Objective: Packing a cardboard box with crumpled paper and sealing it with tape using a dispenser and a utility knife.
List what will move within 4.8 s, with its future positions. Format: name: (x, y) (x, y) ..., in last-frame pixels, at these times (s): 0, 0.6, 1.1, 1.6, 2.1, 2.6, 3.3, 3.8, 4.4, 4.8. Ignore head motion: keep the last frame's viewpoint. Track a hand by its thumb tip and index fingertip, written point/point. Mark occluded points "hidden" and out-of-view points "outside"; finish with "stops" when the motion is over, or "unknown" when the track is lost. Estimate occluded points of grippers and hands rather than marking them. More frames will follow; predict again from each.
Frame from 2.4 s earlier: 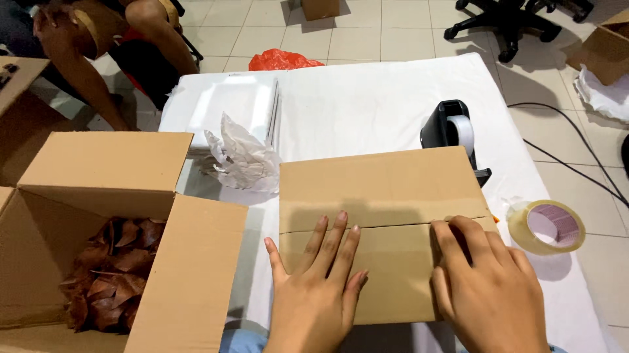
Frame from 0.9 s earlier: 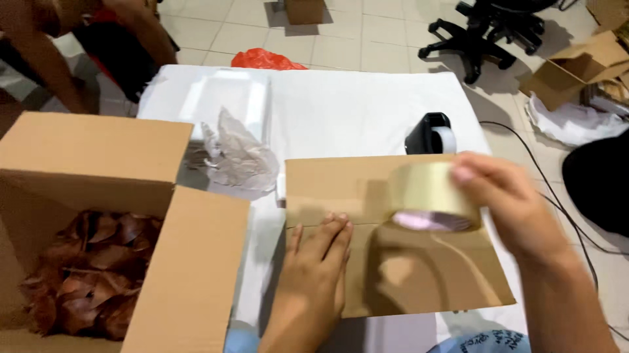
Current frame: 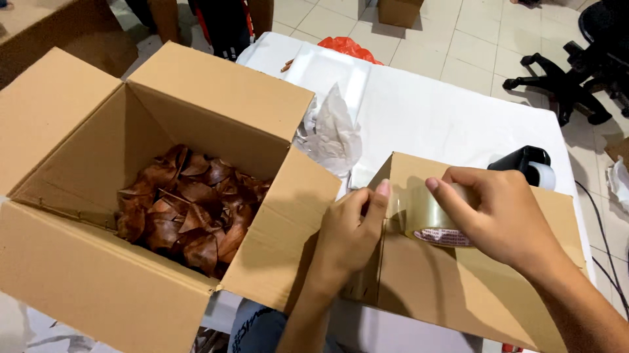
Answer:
small closed cardboard box: (472, 250) (472, 250) (472, 250) (472, 250) (472, 250) (476, 252) (487, 257) (482, 255) (478, 255) (473, 256)
roll of clear packing tape: (439, 214) (427, 218) (421, 220) (431, 225) (448, 211) (459, 216) (532, 233) (524, 232) (598, 260) (594, 248)
left hand: (386, 186)/(368, 226) (379, 202)/(371, 218) (378, 227)/(374, 218) (385, 214)/(373, 226) (385, 216)/(396, 168) (420, 252)/(409, 197) (418, 251)/(410, 205) stops
right hand: (432, 181)/(462, 218) (417, 187)/(449, 216) (399, 183)/(437, 215) (413, 188)/(443, 216) (432, 236)/(430, 162) (473, 242)/(489, 157) (547, 259)/(556, 186) (521, 255)/(535, 228) (599, 280)/(581, 224) (598, 260)/(600, 219)

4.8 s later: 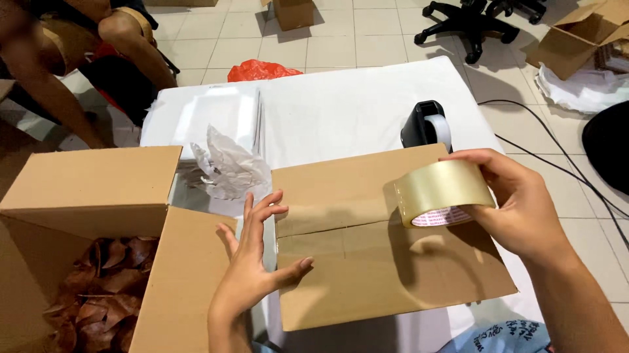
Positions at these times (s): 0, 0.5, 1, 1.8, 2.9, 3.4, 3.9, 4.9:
small closed cardboard box: (381, 233) (384, 232) (371, 232) (386, 219) stops
roll of clear packing tape: (444, 194) (485, 195) (614, 167) (560, 119) (488, 52) (457, 135) (429, 172) (424, 179)
left hand: (311, 263)/(289, 215) (313, 265)/(292, 216) (307, 266)/(285, 217) (425, 202)/(400, 191) (343, 147)/(344, 151) (299, 162)/(305, 170) (230, 215)/(232, 223) (283, 240)/(281, 245)
right hand: (458, 202)/(446, 164) (496, 199)/(460, 165) outside (608, 127)/(564, 57) (518, 17)/outside (481, 125)/(482, 94) (454, 165)/(441, 136) (445, 179)/(438, 144)

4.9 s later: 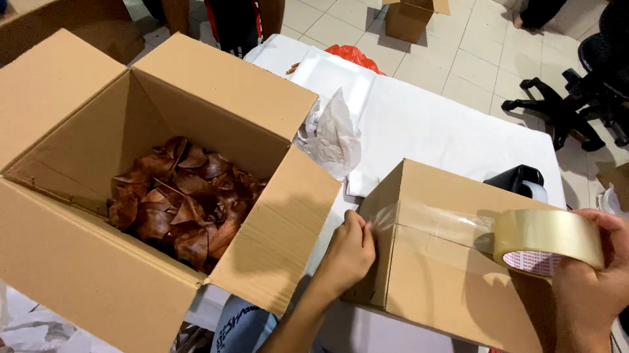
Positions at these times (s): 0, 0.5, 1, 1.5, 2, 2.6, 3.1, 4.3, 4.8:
small closed cardboard box: (470, 250) (470, 250) (475, 262) (475, 266) (476, 265) (474, 264) (464, 262) stops
roll of clear packing tape: (546, 242) (547, 244) (544, 247) (620, 284) outside outside outside (617, 298) (610, 298)
left hand: (368, 227)/(362, 231) (366, 213)/(358, 202) (428, 246)/(440, 216) (431, 245)/(444, 213) (433, 246)/(447, 212) (439, 245)/(449, 212) (427, 241)/(444, 210) (601, 317)/(604, 280) (590, 285)/(575, 271)
right hand: (570, 253)/(588, 218) (575, 265)/(574, 223) (544, 266)/(553, 235) outside outside outside outside/(626, 258) outside (628, 317)/outside

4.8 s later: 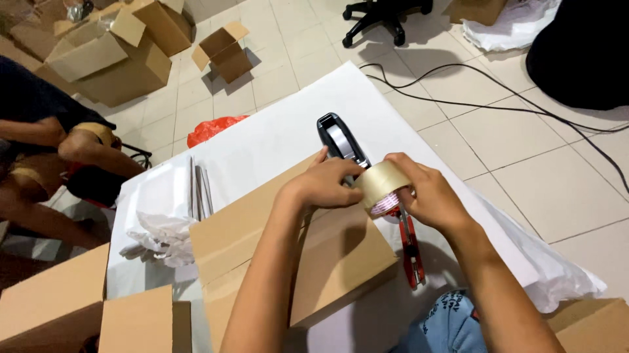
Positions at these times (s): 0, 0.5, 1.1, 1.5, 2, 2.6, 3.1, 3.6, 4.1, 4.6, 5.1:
roll of clear packing tape: (383, 188) (385, 199) (387, 195) (385, 200) (382, 204) (391, 199) (389, 200) (396, 195) stops
red utility knife: (410, 247) (410, 247) (410, 247) (410, 247) (410, 247) (414, 254) (451, 230) (403, 222) (391, 221) stops
left hand: (359, 196)/(361, 186) (368, 204)/(365, 193) (372, 199)/(370, 190) (368, 198)/(368, 189) (369, 201)/(371, 188) (372, 199)/(372, 189) (368, 205)/(368, 194) (373, 201)/(376, 191) (362, 189)/(376, 193) (360, 188)/(374, 192) (358, 181)/(376, 192)
right hand: (405, 189)/(384, 158) (406, 197)/(380, 173) (408, 199)/(383, 171) (409, 207)/(381, 180) (407, 215)/(380, 183) (400, 239)/(414, 235) (440, 214)/(438, 228) (399, 231)/(408, 241) (389, 233)/(396, 233) stops

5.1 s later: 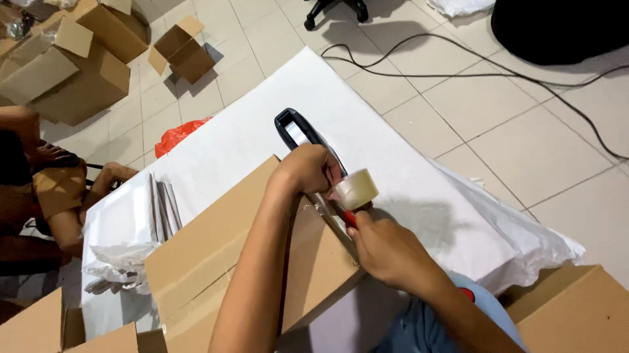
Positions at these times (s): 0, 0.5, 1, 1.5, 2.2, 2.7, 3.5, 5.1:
small closed cardboard box: (252, 260) (252, 260) (252, 260) (252, 260) (252, 260) (252, 260) (253, 257) (274, 332)
roll of clear packing tape: (355, 190) (355, 176) (350, 181) (356, 182) (360, 179) (366, 171) stops
red utility knife: (350, 219) (373, 229) (392, 211) (418, 250) (418, 250) (418, 250) (418, 250) hidden
left hand: (313, 183)/(334, 192) (339, 192)/(339, 180) (329, 194)/(334, 184) (328, 191)/(336, 182) (342, 193)/(346, 183) (336, 136)/(335, 126) (168, 306)/(132, 284) outside
right hand: (351, 230)/(362, 236) (379, 240)/(386, 243) (397, 225)/(407, 213) (337, 218)/(325, 220) (363, 210)/(373, 193) (347, 184)/(348, 168) (271, 250)/(277, 213) unknown

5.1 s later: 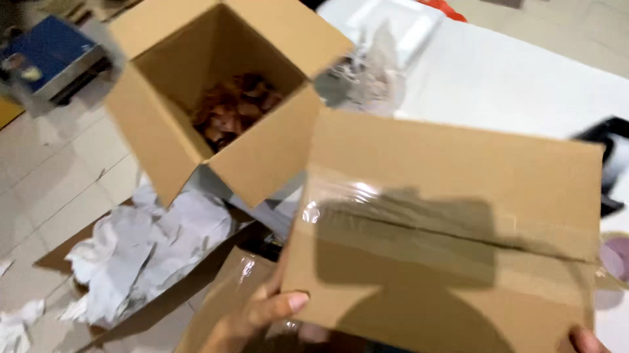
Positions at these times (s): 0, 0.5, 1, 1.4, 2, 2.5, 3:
small closed cardboard box: (447, 240) (292, 297) (173, 341) outside outside outside outside

